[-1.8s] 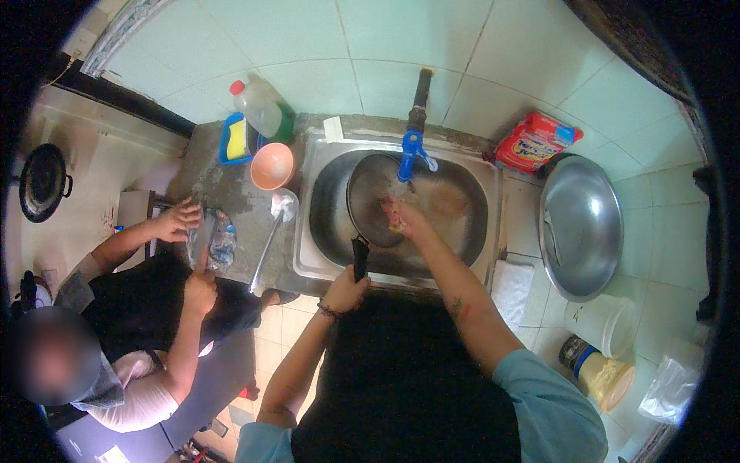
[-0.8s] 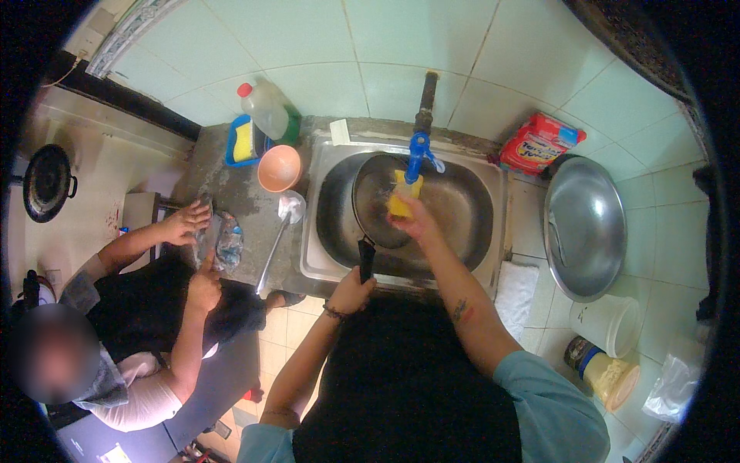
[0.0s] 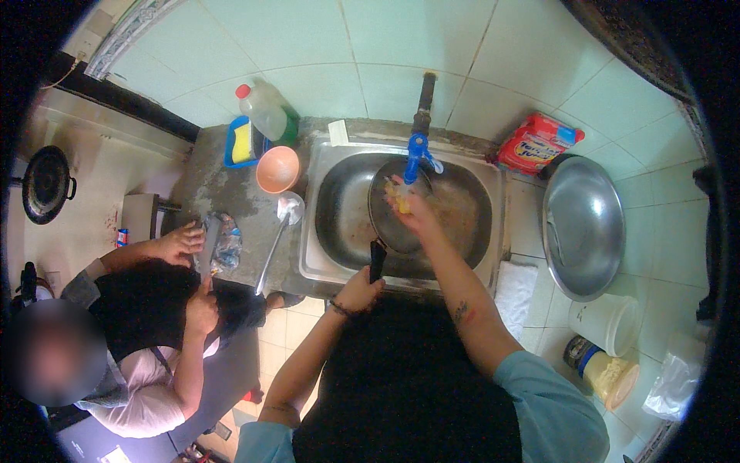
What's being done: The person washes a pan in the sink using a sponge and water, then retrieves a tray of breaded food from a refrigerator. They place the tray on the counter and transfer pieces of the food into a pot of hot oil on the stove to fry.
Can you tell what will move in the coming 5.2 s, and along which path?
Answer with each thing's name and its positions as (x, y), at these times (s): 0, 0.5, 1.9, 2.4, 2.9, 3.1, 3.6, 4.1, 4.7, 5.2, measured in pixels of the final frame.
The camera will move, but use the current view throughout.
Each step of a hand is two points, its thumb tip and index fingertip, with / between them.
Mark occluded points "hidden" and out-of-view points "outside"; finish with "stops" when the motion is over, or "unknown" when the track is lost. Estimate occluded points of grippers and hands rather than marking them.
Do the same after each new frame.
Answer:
frying pan with black handle: (401, 208) (400, 205) (424, 224) (429, 216) stops
yellow sponge: (400, 201) (399, 203) (421, 244) (447, 244) (432, 233) (434, 231) stops
left hand: (386, 281)/(377, 279) (384, 280)/(376, 278) (414, 286)/(415, 276) (375, 277)/(376, 267) (368, 229)/(365, 212) (421, 188)/(419, 179) (406, 174)/(409, 181) (407, 175)/(410, 177) (403, 179)/(409, 186) (418, 170)/(418, 166)
right hand: (400, 184)/(393, 182) (400, 184)/(394, 183) (406, 238)/(429, 222) (441, 242)/(448, 234) (424, 212)/(427, 209) (410, 185)/(405, 185) (405, 173)/(400, 172) (406, 168)/(402, 173) (434, 184)/(430, 197) (436, 163)/(433, 159)

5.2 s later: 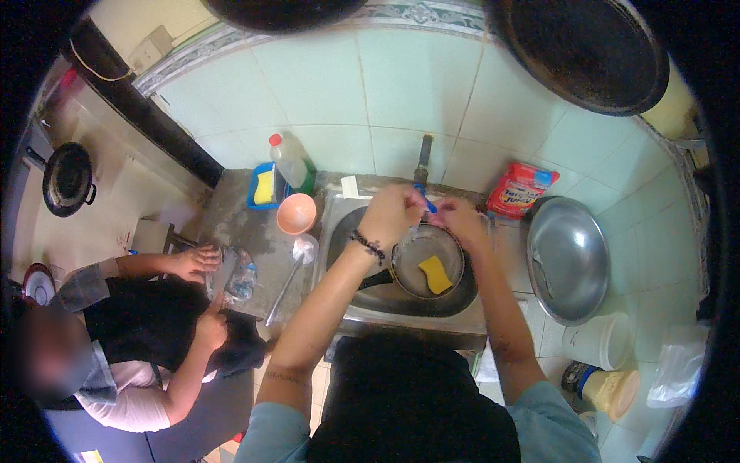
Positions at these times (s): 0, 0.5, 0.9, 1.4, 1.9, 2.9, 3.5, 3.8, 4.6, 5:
left hand: (418, 214)/(418, 211) (398, 200)/(397, 198) (440, 213)/(433, 207) (419, 256)/(417, 258) (433, 290)/(441, 269) (330, 460)/(331, 444) outside outside outside outside
right hand: (433, 211)/(430, 208) (401, 221)/(402, 222) (405, 218)/(405, 221) (447, 226)/(454, 226) (464, 265)/(466, 258) (344, 428)/(338, 426) outside outside outside (124, 448)/(125, 445)

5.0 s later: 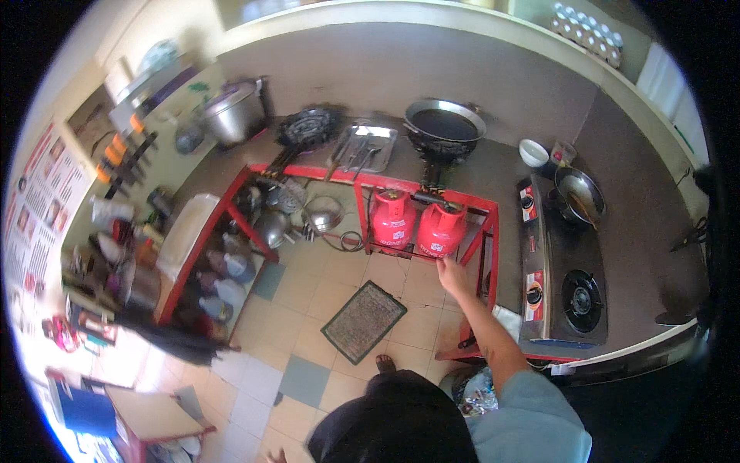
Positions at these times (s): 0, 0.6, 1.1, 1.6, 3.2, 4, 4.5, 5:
left hand: (279, 424)/(275, 423) (316, 186)/(311, 181) (312, 226)/(309, 223) (306, 296)/(305, 297) (158, 402)/(161, 405) (103, 289)/(105, 288) (103, 317)/(104, 321) (117, 205)/(118, 205)
right hand: (438, 264)/(443, 266) (418, 199)/(419, 200) (415, 195)/(416, 197) (346, 299)/(347, 304) (162, 342)/(166, 339) (120, 251)/(121, 252) (133, 199)/(134, 199) (136, 220)/(137, 221)

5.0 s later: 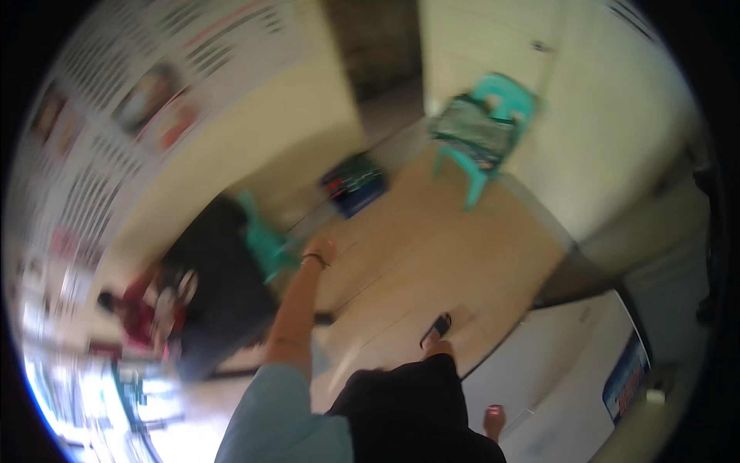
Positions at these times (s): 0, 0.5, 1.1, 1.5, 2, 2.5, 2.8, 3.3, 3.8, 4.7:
steel refrigerator door: (619, 237) (619, 237) (686, 233) (672, 173) (632, 358) (556, 370) (558, 366) (608, 367) (662, 312) (692, 316)
metal tray with a few breaded pieces: hidden hidden hidden hidden (633, 245) (620, 264) (618, 256) (603, 202) (611, 206) (574, 391)
breaded food piece: hidden hidden hidden hidden hidden hidden hidden (596, 223) (600, 220) (560, 400)
left hand: (329, 251)/(327, 247) (441, 197)/(437, 201) (483, 129)/(479, 132) (517, 143)/(516, 145) (576, 208)/(573, 209) (614, 276)/(605, 272) (599, 262)/(596, 266) (567, 190)/(567, 189) (573, 187)/(575, 188) (577, 345)/(576, 345)
right hand: (487, 409)/(489, 409) (599, 236)/(600, 239) (667, 142)/(671, 152) (615, 111)/(616, 116) (570, 326)/(563, 347) (499, 329)/(482, 342) (498, 331)/(481, 343) (554, 357)/(546, 371) (652, 272)/(656, 280) (404, 335)/(402, 333)

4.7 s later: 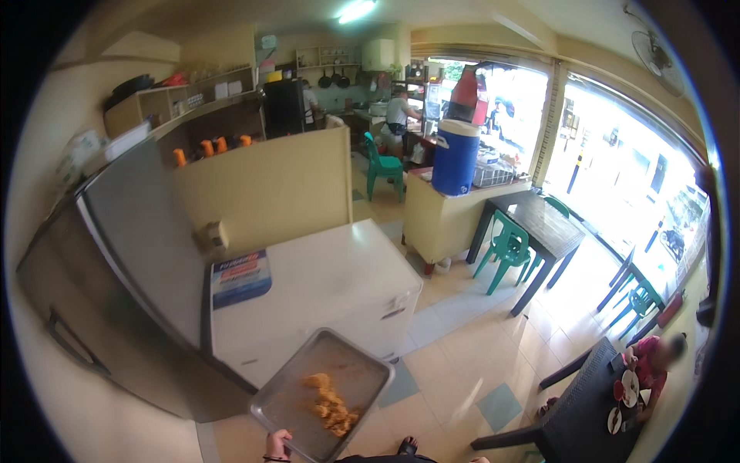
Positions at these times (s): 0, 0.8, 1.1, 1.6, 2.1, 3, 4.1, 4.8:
metal tray with a few breaded pieces: (323, 396) (447, 222) (428, 198) (382, 165) (351, 145) (275, 146) (232, 161) (219, 169)
breaded food piece: (318, 381) (449, 230) (434, 207) (388, 170) (356, 149) (278, 150) hidden (221, 170)
left hand: (284, 431)/(286, 431) (410, 243)/(412, 247) (393, 206)/(399, 211) (368, 213)/(367, 217) (337, 156)/(335, 156) (271, 196)/(270, 198) (252, 117)/(254, 114) (232, 167)/(231, 169)
right hand: outside (486, 240)/(481, 243) (464, 216)/(461, 221) (407, 177)/(404, 179) (372, 153)/(370, 154) (292, 149)/(290, 152) (245, 163)/(245, 165) (231, 168)/(231, 169)

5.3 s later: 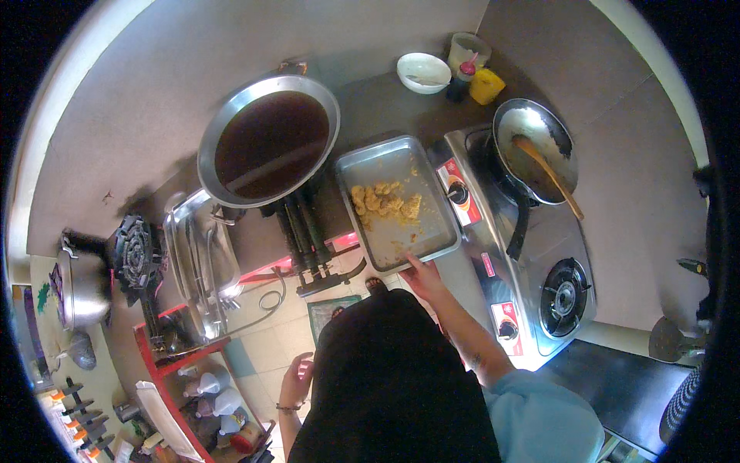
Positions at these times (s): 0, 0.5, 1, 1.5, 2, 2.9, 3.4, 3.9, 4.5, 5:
breaded food piece: (412, 207) (410, 206) (405, 198) (404, 197) (430, 201) stops
left hand: (313, 366)/(312, 355) (320, 376)/(316, 365) (317, 378)/(313, 367) (320, 381)/(315, 371) (315, 370)/(312, 360) (296, 350)/(306, 343) outside outside outside outside
right hand: (408, 257)/(405, 253) (397, 260)/(404, 260) (399, 202)/(398, 192) (388, 187)/(393, 181) (411, 235)/(412, 236) (378, 423)/(379, 425) outside outside outside outside

